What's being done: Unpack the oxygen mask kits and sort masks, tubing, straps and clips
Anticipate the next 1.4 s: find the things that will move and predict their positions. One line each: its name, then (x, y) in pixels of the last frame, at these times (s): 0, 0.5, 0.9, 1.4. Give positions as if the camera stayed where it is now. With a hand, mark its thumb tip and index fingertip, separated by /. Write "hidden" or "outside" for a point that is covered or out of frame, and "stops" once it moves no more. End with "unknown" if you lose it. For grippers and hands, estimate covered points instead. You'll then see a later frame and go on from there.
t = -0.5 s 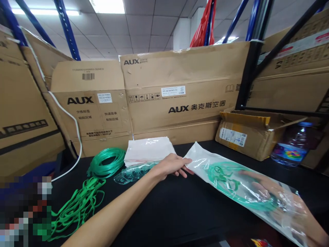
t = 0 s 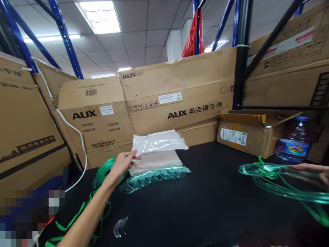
white and clear plastic pouch: (159, 142) (162, 153) (158, 155) (160, 156)
coil of green tubing: (258, 191) (269, 196) (239, 201) (231, 205)
clear green oxygen mask: (227, 176) (231, 176) (212, 183) (205, 183)
green elastic strap: (233, 181) (236, 179) (213, 191) (207, 195)
left hand: (141, 149)/(140, 155) (160, 149)/(156, 143) (159, 163)/(157, 158) (161, 161)/(159, 156)

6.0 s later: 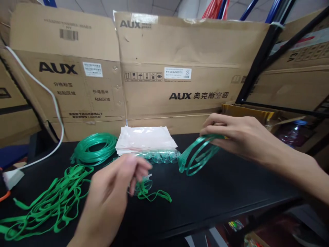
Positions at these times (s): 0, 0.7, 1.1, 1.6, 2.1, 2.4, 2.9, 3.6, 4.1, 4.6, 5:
coil of green tubing: (202, 154) (146, 149) (96, 136) (96, 145) stops
clear green oxygen mask: (142, 185) (142, 185) (142, 185) (142, 185) (142, 185) (147, 180) (160, 170) (166, 172) (168, 171) (167, 173) (178, 166)
green elastic strap: (153, 194) (153, 194) (153, 194) (153, 194) (153, 194) (152, 200) (158, 192) (164, 189) (157, 182) (154, 194) (159, 188)
right hand: (206, 136)/(202, 139) (160, 130)/(151, 123) (116, 126)/(112, 130) (140, 165)/(139, 171) (169, 154)/(167, 146) (147, 179)/(141, 171) (154, 172)/(155, 163) (158, 173)/(157, 165) (163, 171)/(160, 163) (161, 176)/(158, 168) (172, 165)/(169, 159)

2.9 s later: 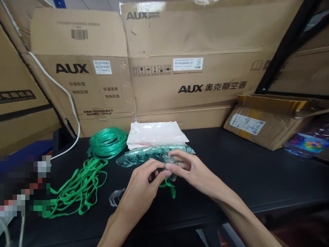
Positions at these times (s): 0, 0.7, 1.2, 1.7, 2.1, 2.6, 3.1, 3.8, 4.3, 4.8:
clear green oxygen mask: (171, 165) (178, 167) (180, 166) (179, 167) (190, 160) (182, 171) (201, 145) (197, 152) (183, 174) (153, 205)
green elastic strap: (170, 185) (175, 183) (168, 176) (166, 187) (171, 182) (167, 198) (161, 195) (169, 191) (93, 172) hidden
left hand: (169, 171)/(170, 173) (168, 176)/(169, 177) (166, 174)/(166, 162) (170, 176)/(170, 181) (170, 179)/(170, 187) (170, 178)/(173, 182) (164, 177)/(165, 183) (172, 197)/(175, 200) (90, 175)/(88, 167) (149, 161)/(145, 158)
right hand: (166, 166)/(165, 158) (169, 167)/(168, 160) (175, 166)/(171, 157) (173, 171)/(169, 162) (184, 160)/(180, 154) (178, 171)/(172, 162) (198, 143)/(197, 139) (196, 152)/(193, 144) (173, 176)/(168, 164) (153, 208)/(147, 188)

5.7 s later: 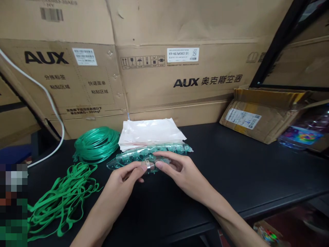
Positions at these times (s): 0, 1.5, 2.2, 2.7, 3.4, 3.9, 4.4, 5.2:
clear green oxygen mask: (153, 165) (156, 169) (155, 176) (161, 176) (161, 172) (160, 171) (161, 172) (161, 175)
small metal nose clip: (149, 165) (153, 162) (155, 165) (155, 172) (152, 173) (150, 174) (150, 173) (123, 200)
left hand: (147, 163)/(152, 164) (152, 167)/(152, 170) (154, 172)/(154, 170) (156, 178)/(160, 163) (154, 180)/(156, 165) (153, 179)/(153, 168) (155, 178)/(154, 162) (124, 214)/(123, 210)
right hand: (156, 162)/(151, 154) (155, 165)/(151, 155) (160, 163)/(151, 172) (159, 162)/(158, 165) (161, 180)/(155, 165) (161, 177)/(153, 164) (162, 178)/(155, 163) (164, 183)/(159, 162)

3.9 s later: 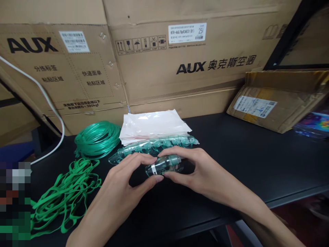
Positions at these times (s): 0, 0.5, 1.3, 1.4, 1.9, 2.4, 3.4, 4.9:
clear green oxygen mask: (164, 165) (165, 166) (165, 169) (165, 168) (165, 171) (175, 157) (186, 141) (188, 141)
small metal nose clip: (154, 169) (154, 168) (126, 197) (126, 196) (116, 202) hidden hidden hidden
left hand: (157, 174)/(157, 163) (159, 174)/(158, 156) (129, 210)/(127, 207) (128, 210)/(126, 204) (123, 209)/(127, 189) (137, 199)/(141, 180) (181, 159)/(189, 138) unknown
right hand: (166, 172)/(157, 159) (167, 173)/(159, 158) (169, 179)/(163, 156) (169, 179)/(163, 156) (170, 180)/(164, 158) (184, 166)/(176, 147) (200, 143)/(191, 134) unknown

